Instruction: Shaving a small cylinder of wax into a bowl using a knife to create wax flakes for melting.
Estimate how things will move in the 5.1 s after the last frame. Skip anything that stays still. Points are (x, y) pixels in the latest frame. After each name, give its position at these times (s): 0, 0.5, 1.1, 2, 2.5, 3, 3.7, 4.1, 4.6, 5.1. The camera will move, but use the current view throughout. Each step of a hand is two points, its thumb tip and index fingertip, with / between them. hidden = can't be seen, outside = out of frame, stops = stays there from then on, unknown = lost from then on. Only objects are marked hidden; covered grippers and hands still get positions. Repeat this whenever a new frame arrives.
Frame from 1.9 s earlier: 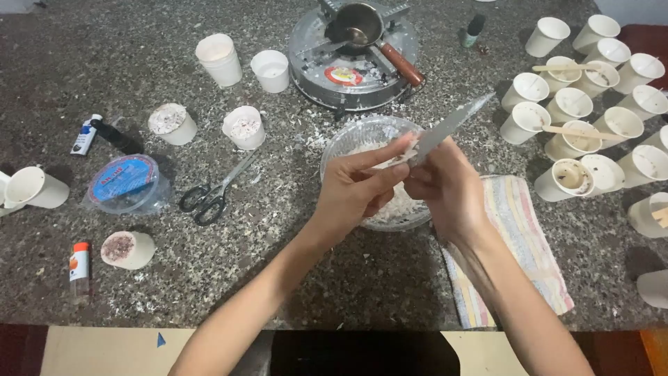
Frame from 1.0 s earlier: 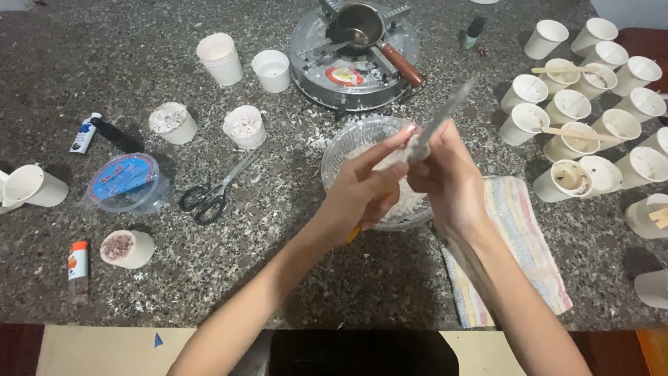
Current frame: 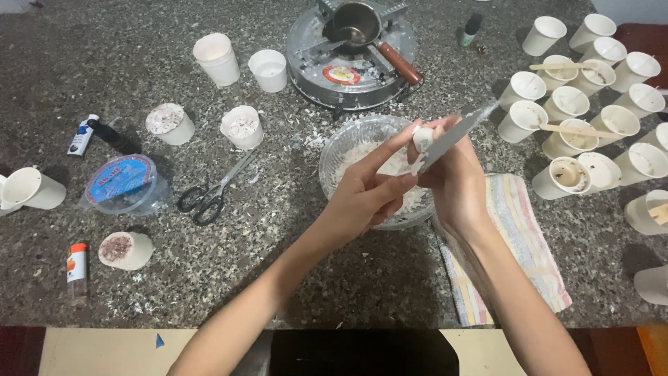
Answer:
knife with yellow handle: (428, 163) (428, 163) (425, 159) (412, 148) (424, 159) (412, 148) (416, 151) (425, 159) (412, 147) (417, 154)
small white wax cylinder: (423, 139) (424, 139) (420, 145) (421, 146) (421, 146) (418, 152) (413, 160) (421, 145) (415, 163) (414, 136)
left hand: (414, 176)/(417, 126) (415, 177)/(418, 125) (409, 174)/(415, 134) (397, 162)/(405, 137) (411, 171)/(418, 134) (400, 162)/(405, 143) (401, 162)/(407, 139) (415, 175)/(417, 139) (398, 164)/(403, 143) (405, 161)/(408, 121)
right hand: (438, 125)/(419, 133) (442, 123)/(421, 132) (436, 132)/(420, 139) (430, 140)/(427, 145) (439, 137)/(432, 141) (426, 149)/(413, 155) (423, 141)/(416, 149) (423, 133)/(421, 141) (420, 139)/(397, 157) (430, 129)/(409, 137)

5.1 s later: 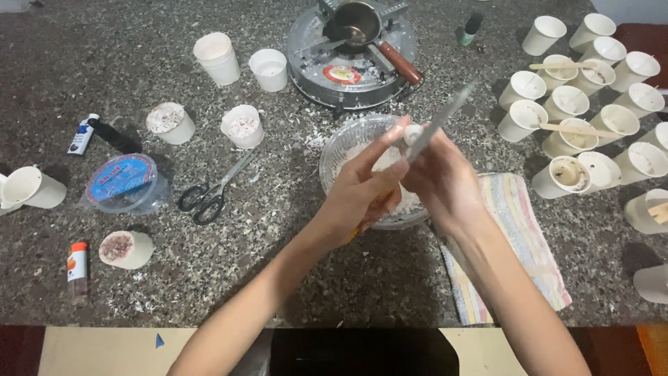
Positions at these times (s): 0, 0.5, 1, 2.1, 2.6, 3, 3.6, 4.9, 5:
knife with yellow handle: (415, 153) (421, 155) (420, 155) (416, 150) (422, 155) (412, 146) (424, 157) (395, 148) (391, 150)
small white wax cylinder: (413, 135) (417, 138) (415, 145) (419, 155) (421, 140) (417, 157) (417, 144) (420, 124) (419, 125)
left hand: (404, 160)/(407, 121) (408, 167)/(413, 123) (407, 164)/(415, 131) (402, 166)/(409, 138) (409, 168)/(413, 128) (398, 161)/(404, 138) (408, 173)/(412, 137) (401, 163)/(387, 137) (399, 158)/(391, 137)
right hand: (429, 128)/(408, 136) (430, 126)/(416, 140) (427, 139)/(415, 131) (426, 147)/(413, 136) (422, 134)/(423, 139) (423, 140)/(408, 146) (418, 137)/(416, 140) (424, 135)/(411, 116) (425, 138)/(412, 117)

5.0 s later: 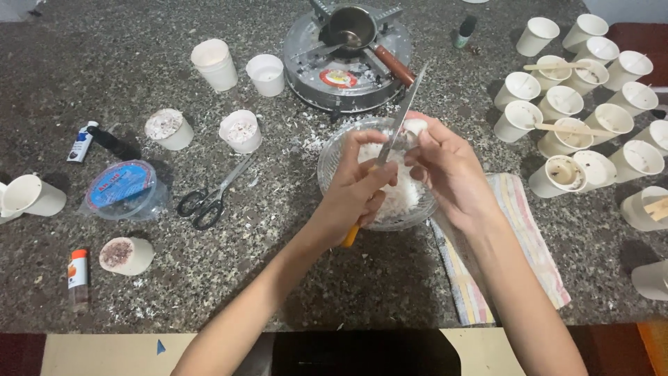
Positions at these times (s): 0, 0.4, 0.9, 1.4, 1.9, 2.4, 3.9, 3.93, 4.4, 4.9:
knife with yellow handle: (386, 153) (373, 153) (380, 147) (399, 152) (403, 153) (399, 153) (407, 155) (407, 155) (400, 154) (397, 151)
small white wax cylinder: (414, 127) (413, 133) (415, 128) (413, 139) (419, 138) (417, 138) (418, 137) (418, 137) (412, 144) (409, 142)
left hand: (394, 161)/(387, 140) (386, 161)/(386, 151) (376, 144)/(405, 140) (391, 161)/(403, 126) (398, 165)/(410, 125) (395, 159)/(411, 130) (400, 168)/(411, 133) (399, 167)/(410, 134) (393, 164)/(399, 147) (391, 161)/(397, 146)
right hand: (420, 140)/(407, 120) (417, 133)/(413, 126) (427, 128)/(424, 114) (415, 132)/(415, 121) (411, 127)/(413, 133) (409, 134)/(415, 127) (412, 133)/(415, 130) (412, 134)/(415, 130) (409, 149)/(412, 142) (414, 145)/(409, 144)

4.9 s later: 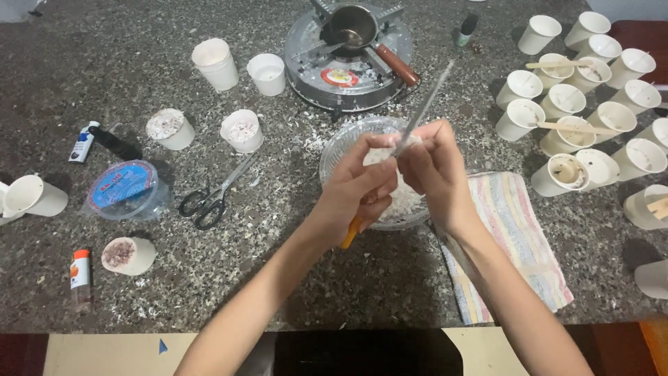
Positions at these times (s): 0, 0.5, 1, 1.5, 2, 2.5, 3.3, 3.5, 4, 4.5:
knife with yellow handle: (398, 150) (406, 155) (399, 150) (408, 157) (406, 155) (396, 153) (385, 144) (388, 130) (398, 117) (416, 136)
small white wax cylinder: (410, 141) (411, 141) (406, 144) (413, 138) (407, 144) (406, 146) (409, 138) (395, 141) (419, 133) (424, 143)
left hand: (392, 161)/(397, 145) (397, 167)/(402, 145) (390, 160)/(390, 151) (400, 168)/(406, 142) (394, 168)/(393, 149) (389, 157)/(392, 147) (385, 173)/(390, 126) (382, 145)/(402, 127) (410, 126)/(407, 128) (402, 132)/(421, 130)
right hand: (415, 145)/(410, 143) (407, 138)/(407, 132) (414, 146)/(407, 148) (423, 138)/(421, 139) (411, 146)/(410, 147) (415, 141)/(405, 151) (401, 144)/(414, 131) (400, 140)/(416, 125) (405, 145)/(415, 129) (413, 148)/(420, 136)

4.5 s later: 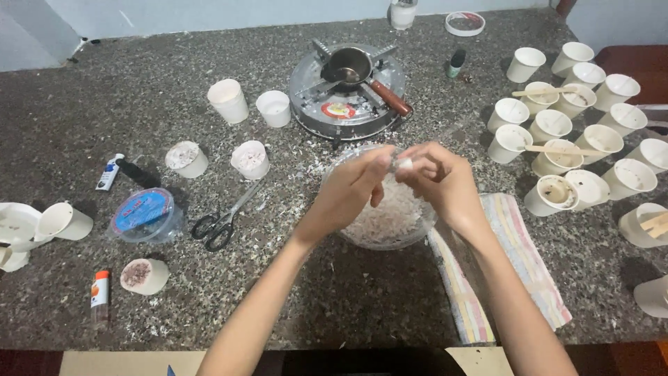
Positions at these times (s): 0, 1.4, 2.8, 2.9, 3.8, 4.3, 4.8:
knife with yellow handle: (397, 159) (420, 170) (422, 170) (421, 169) (422, 170) (419, 164) (424, 170)
small white wax cylinder: (405, 164) (420, 159) (420, 156) (418, 156) (426, 150) (414, 160) (426, 151)
left hand: (383, 156)/(402, 152) (409, 182)/(415, 150) (413, 178)/(417, 146) (415, 179)/(417, 149) (410, 179)/(414, 144) (412, 174)/(417, 149) (412, 181)/(418, 147)
right hand: (395, 169)/(401, 158) (426, 141)/(401, 157) (428, 144)/(413, 151) (426, 144)/(413, 146) (433, 133)/(422, 143) (423, 149)/(414, 153) (433, 143)/(417, 152)

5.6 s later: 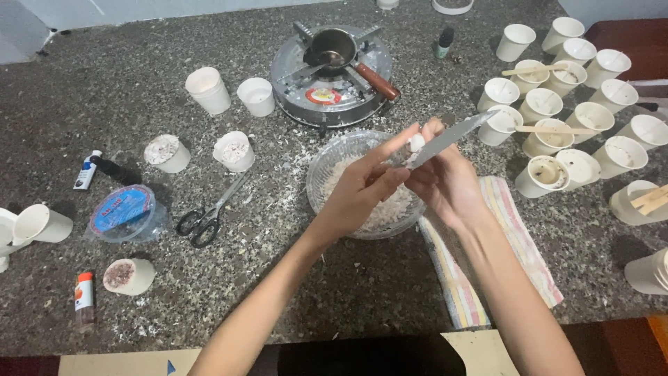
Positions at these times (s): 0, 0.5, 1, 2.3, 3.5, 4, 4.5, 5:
knife with yellow handle: (417, 160) (413, 154) (415, 160) (395, 143) (409, 164) (400, 158) (394, 143) (385, 147)
left hand: (405, 170)/(411, 128) (404, 166)/(407, 144) (404, 170)/(411, 133) (382, 147)/(394, 124) (393, 167)/(417, 141) (387, 154)/(412, 137) (382, 140)/(378, 105) (376, 146)/(376, 130)
right hand: (426, 126)/(419, 140) (414, 143)/(406, 142) (419, 133)/(401, 135) (426, 128)/(403, 142) (427, 131)/(417, 134) (423, 132)/(405, 142) (426, 130)/(409, 124) (425, 128)/(405, 137)

